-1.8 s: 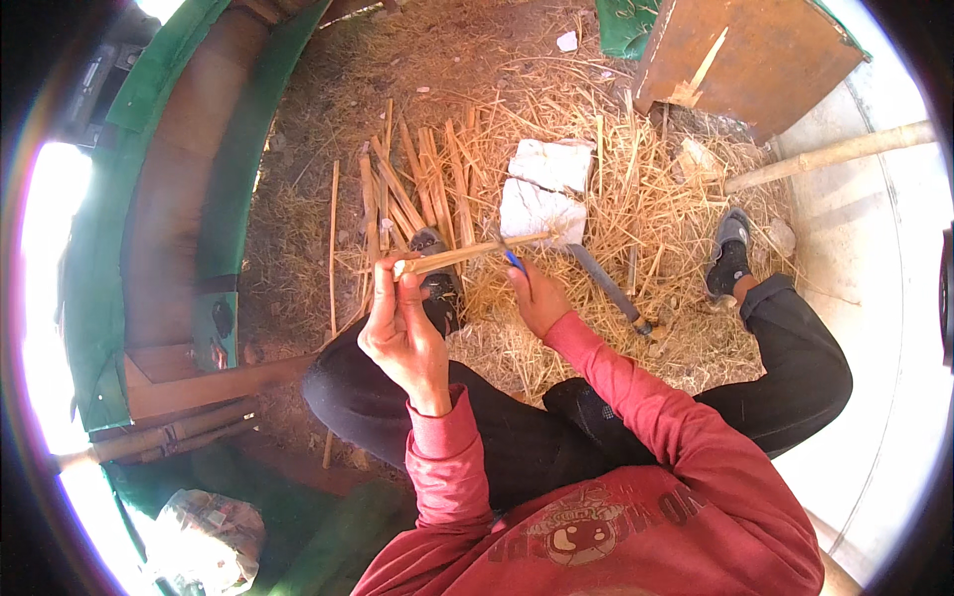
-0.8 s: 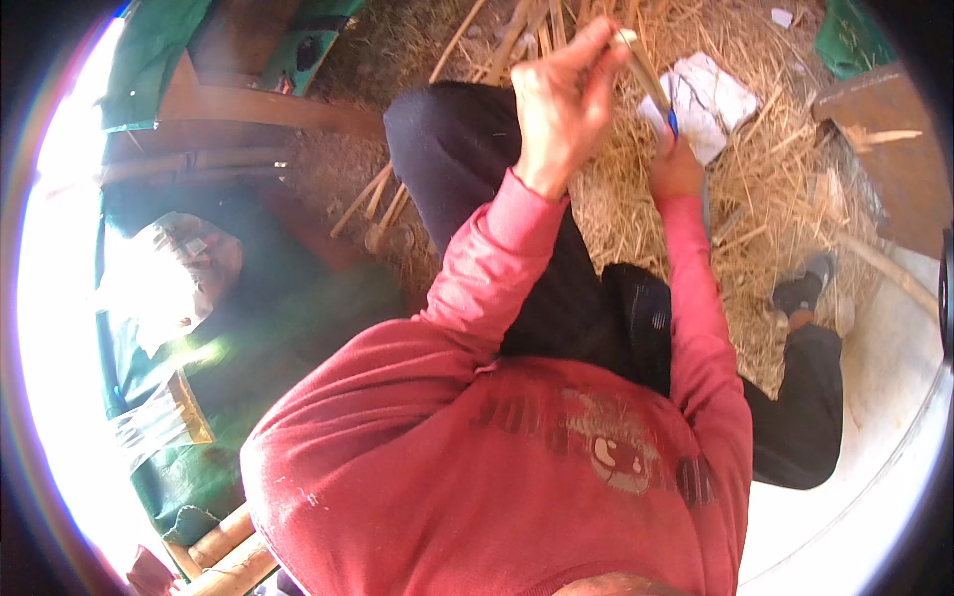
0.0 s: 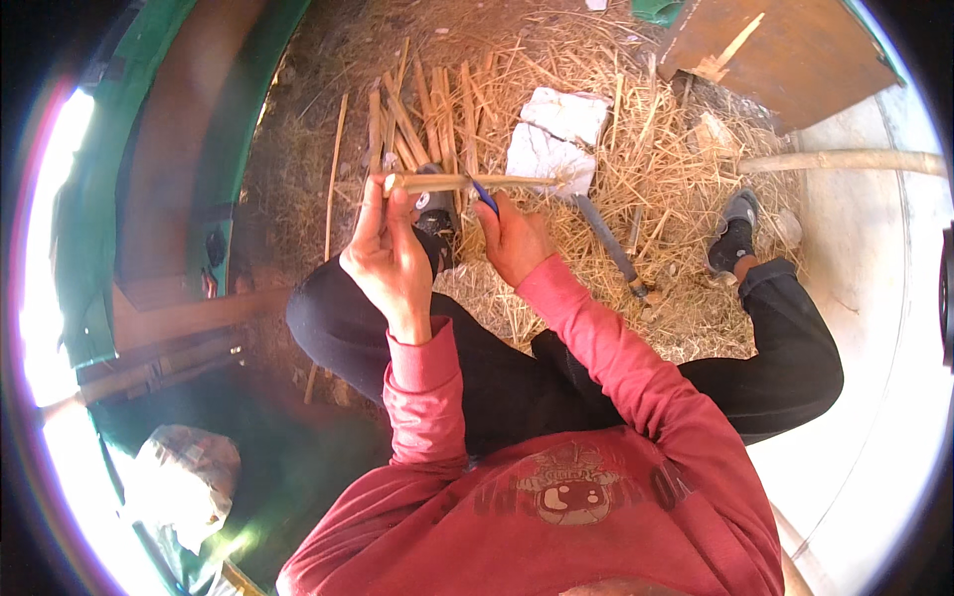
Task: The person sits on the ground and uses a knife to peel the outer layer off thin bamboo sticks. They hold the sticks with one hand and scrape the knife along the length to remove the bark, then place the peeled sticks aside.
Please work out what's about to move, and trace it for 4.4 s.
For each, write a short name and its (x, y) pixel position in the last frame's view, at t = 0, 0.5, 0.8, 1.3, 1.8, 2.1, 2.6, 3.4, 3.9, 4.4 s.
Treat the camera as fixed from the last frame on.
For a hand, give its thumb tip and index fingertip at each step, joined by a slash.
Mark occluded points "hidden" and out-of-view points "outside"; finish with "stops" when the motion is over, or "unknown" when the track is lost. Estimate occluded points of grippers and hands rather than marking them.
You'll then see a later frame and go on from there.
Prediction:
thin bamboo stick: (470, 182) (486, 180) (490, 179) (489, 179) (500, 182) (501, 173) (488, 204) (473, 206) (498, 203) (531, 184)
blue-handled knife: (483, 194) (527, 189) (530, 182) (518, 185) (557, 201) (540, 192) (511, 199) (494, 197) (505, 198) (520, 188)
left hand: (396, 190)/(381, 173) (407, 180)/(390, 160) (409, 185)/(395, 159) (403, 178)/(394, 155) (419, 186)/(409, 165) (428, 184)/(415, 163) (404, 226)/(393, 206) (411, 217)/(389, 201) (456, 192)/(437, 185) (471, 176)/(478, 175)
right hand: (480, 201)/(497, 209) (519, 196)/(530, 198) (523, 191)/(534, 199) (509, 199)/(522, 202) (543, 203)/(550, 205) (526, 201)/(534, 210) (510, 214)/(516, 214) (497, 209)/(506, 215) (506, 212)/(512, 217) (519, 204)/(523, 213)

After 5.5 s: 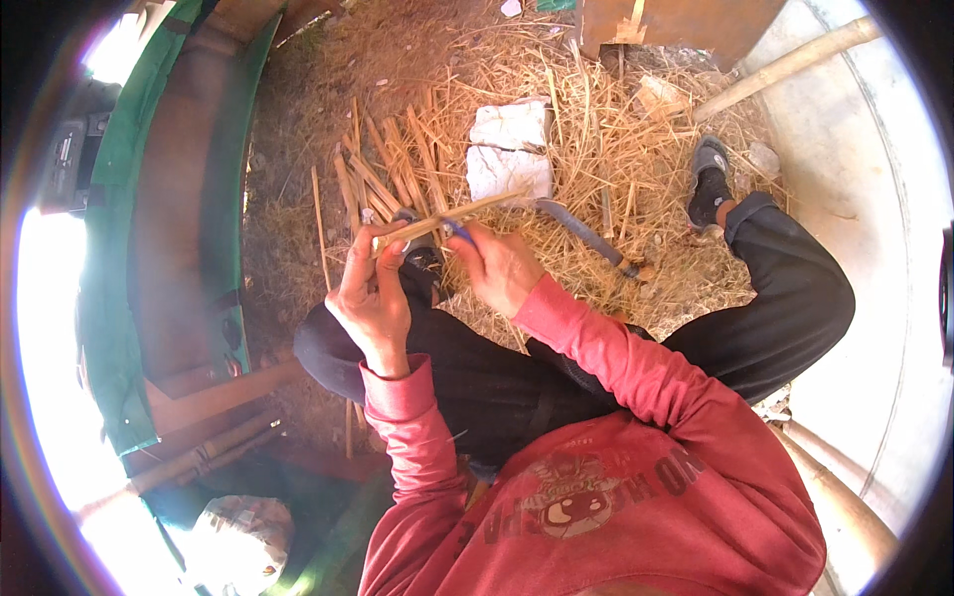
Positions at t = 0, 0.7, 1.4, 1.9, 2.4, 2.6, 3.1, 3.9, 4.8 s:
blue-handled knife: (453, 228) (471, 225) (491, 215) (495, 208) (525, 211) (493, 212) (534, 205) (496, 229) (470, 225)
left hand: (389, 239)/(381, 225) (385, 244)/(374, 230) (396, 250)/(387, 238) (384, 253)/(378, 237) (374, 246)/(365, 232) (366, 248)/(356, 235) (370, 247)/(362, 235) (390, 253)/(390, 236) (378, 248)/(382, 231)
right hand: (458, 240)/(472, 237) (467, 244)/(482, 236) (491, 237)/(501, 237) (495, 223)/(503, 222) (514, 221)/(524, 223) (500, 217)/(509, 223) (528, 207)/(539, 213) (492, 242)/(504, 242) (477, 241)/(489, 239)

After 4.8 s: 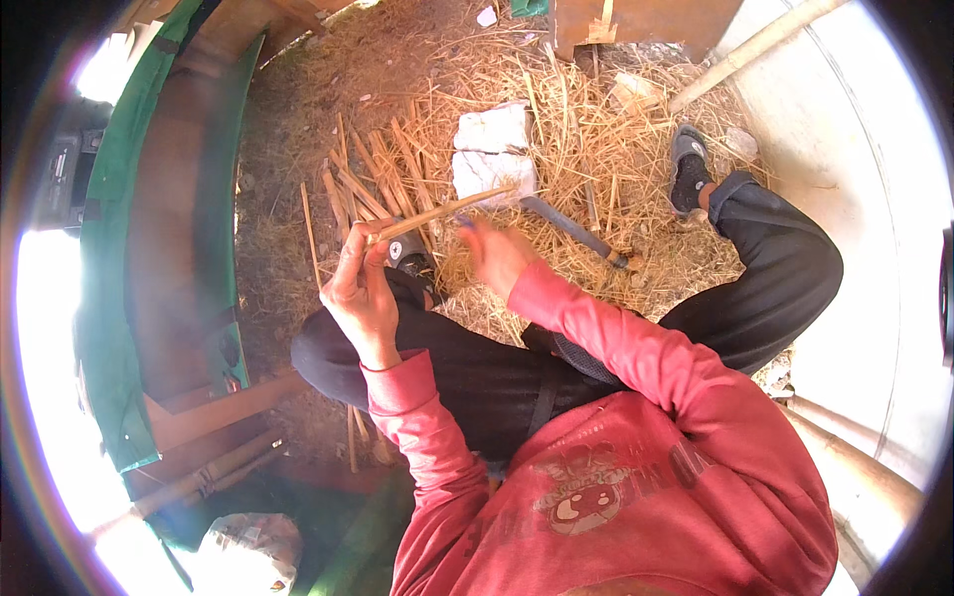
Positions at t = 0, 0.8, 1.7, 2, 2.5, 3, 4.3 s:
blue-handled knife: (462, 221) (506, 197) (515, 190) (457, 194) (434, 223) (497, 210) (470, 213)
left hand: (375, 242)/(378, 224) (380, 241)/(379, 225) (352, 246)/(340, 229) (364, 241)/(362, 226) (378, 241)/(376, 226) (399, 239)/(401, 224) (403, 229)/(400, 214)
right hand: (470, 236)/(481, 235) (504, 204)/(514, 202) (519, 193)/(530, 193) (463, 206)/(471, 210) (444, 240)/(455, 234) (495, 222)/(506, 222) (489, 239)/(491, 225)

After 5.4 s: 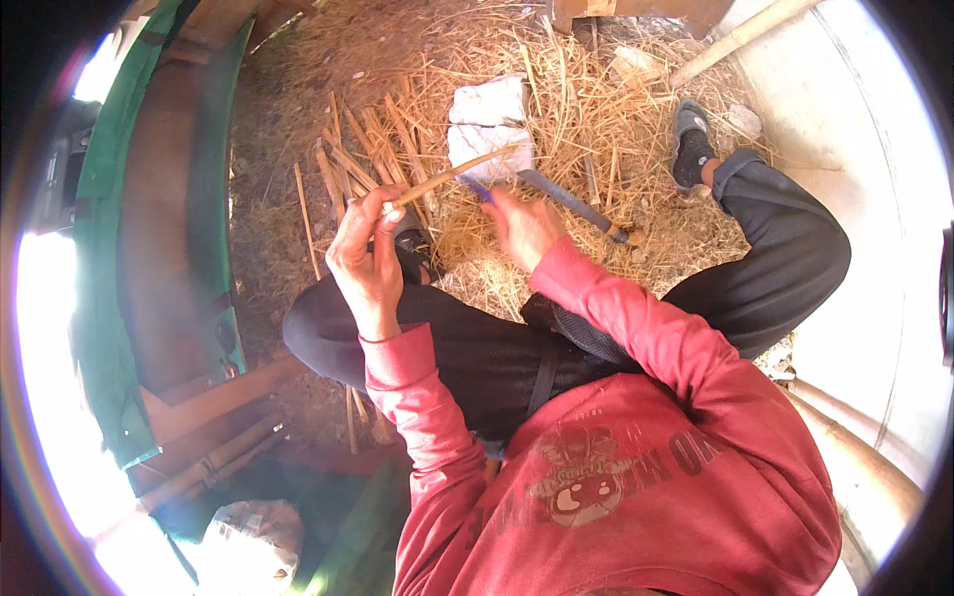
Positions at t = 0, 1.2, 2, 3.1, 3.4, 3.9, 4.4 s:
thin bamboo stick: (447, 174) (444, 165) (426, 169) (419, 184) (429, 179) (437, 172) (436, 173)
blue-handled knife: (473, 186) (511, 171) (515, 152) (436, 192) (448, 180) (481, 175) (480, 176)
left hand: (396, 208)/(394, 193) (371, 198)/(373, 187) (352, 203)/(346, 195) (357, 202)/(352, 202) (362, 196)/(357, 198) (367, 188)/(352, 186) (366, 189)/(357, 189)
right hand: (487, 214)/(492, 205) (512, 182)/(523, 180) (521, 174)/(526, 174) (469, 214)/(472, 208) (489, 206)/(487, 197) (495, 192)/(506, 189) (508, 194)/(510, 192)

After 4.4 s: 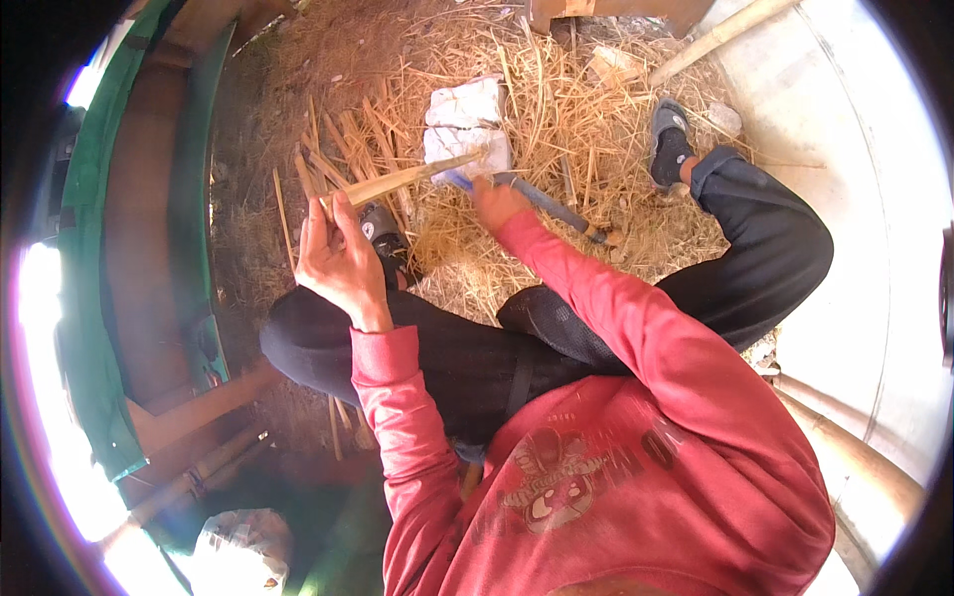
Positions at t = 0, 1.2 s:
blue-handled knife: (456, 179) (496, 164)
right hand: (484, 196)/(487, 195) (498, 178)/(509, 174)

